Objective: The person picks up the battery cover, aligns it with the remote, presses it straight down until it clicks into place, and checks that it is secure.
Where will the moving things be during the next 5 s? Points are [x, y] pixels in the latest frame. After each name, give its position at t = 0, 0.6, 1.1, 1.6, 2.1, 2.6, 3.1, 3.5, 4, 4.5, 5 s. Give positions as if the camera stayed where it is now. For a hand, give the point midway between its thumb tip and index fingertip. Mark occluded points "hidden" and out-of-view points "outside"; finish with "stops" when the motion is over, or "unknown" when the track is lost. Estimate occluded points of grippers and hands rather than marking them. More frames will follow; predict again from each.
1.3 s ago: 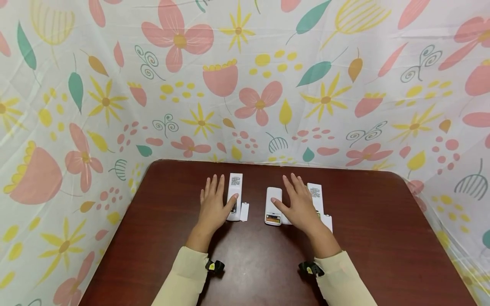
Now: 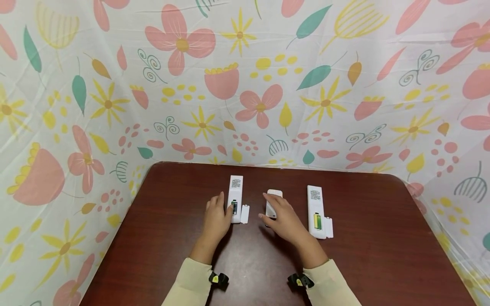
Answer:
left hand: [235, 199] [238, 201] [238, 203] [239, 205] [240, 206] [242, 207] [242, 207] [242, 208] [242, 211] [242, 207] [240, 206]
right hand: [270, 205] [262, 208] [257, 212] unknown

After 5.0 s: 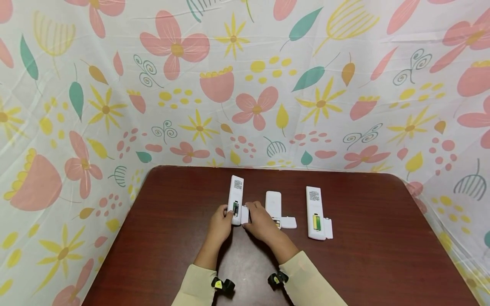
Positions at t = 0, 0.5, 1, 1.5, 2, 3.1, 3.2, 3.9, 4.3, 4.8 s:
long white remote: [236, 199] [236, 199] [237, 197] [240, 195] [243, 192] [250, 192] stops
narrow white battery cover: [245, 215] [245, 213] [247, 210] [250, 206] [254, 201] [251, 203] stops
left hand: [238, 208] [239, 209] [240, 207] [243, 205] [246, 204] [252, 205] stops
right hand: [253, 215] [252, 212] [253, 209] [258, 204] [262, 199] stops

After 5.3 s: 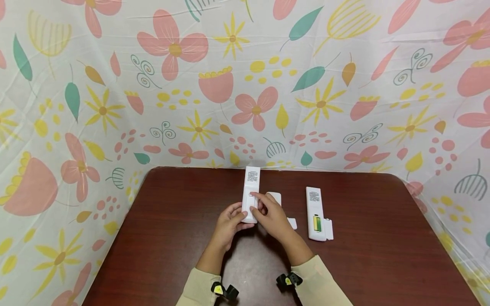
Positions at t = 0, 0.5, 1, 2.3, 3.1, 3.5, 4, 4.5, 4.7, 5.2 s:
narrow white battery cover: [250, 204] [250, 206] [252, 208] [255, 212] [255, 212] [255, 212] [255, 213] [255, 213] [253, 213] [251, 212]
right hand: [259, 202] [265, 194] [265, 193] [265, 197] stops

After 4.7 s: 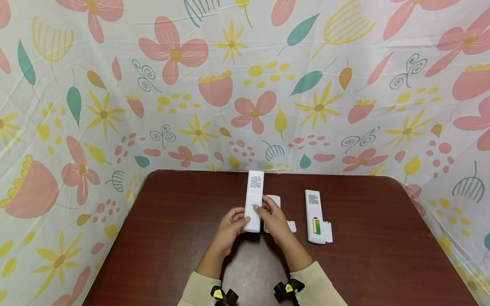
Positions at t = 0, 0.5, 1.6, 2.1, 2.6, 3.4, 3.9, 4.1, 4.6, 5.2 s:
long white remote: [254, 201] [251, 200] [242, 200] [239, 201] [235, 204] [233, 206] stops
narrow white battery cover: [253, 215] [250, 214] [242, 212] [239, 212] [235, 214] [232, 216] stops
left hand: [257, 215] [254, 213] [246, 208] [243, 208] [239, 209] [236, 210] [235, 211] stops
right hand: [263, 200] [265, 202] [256, 206] [253, 207] [249, 212] [245, 215] [244, 216] stops

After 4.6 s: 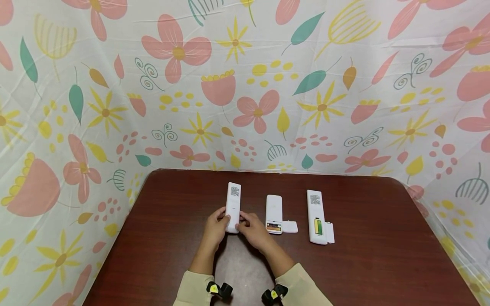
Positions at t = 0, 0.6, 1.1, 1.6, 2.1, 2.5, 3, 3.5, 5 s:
left hand: [236, 212] [234, 213] [233, 213] [232, 213] [232, 211] [233, 208] [237, 207] [242, 209] [262, 214]
right hand: [245, 219] [244, 219] [243, 220] [243, 221] [245, 220] [247, 219] [252, 216] [262, 215] [287, 214]

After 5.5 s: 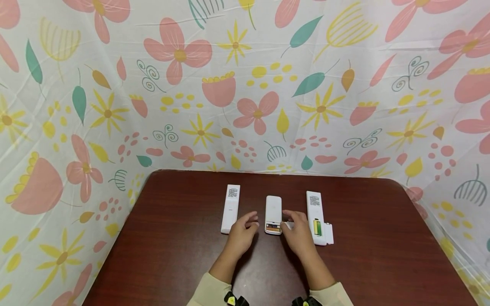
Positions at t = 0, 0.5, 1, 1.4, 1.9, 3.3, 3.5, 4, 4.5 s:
short rounded white remote: [273, 215] [273, 215] [273, 215] [273, 215] [272, 216] [268, 217] [268, 217] [267, 217] [263, 211]
wide white battery cover: [288, 226] [288, 226] [288, 226] [288, 225] [288, 224] [284, 224] [283, 223] [282, 222] [281, 215]

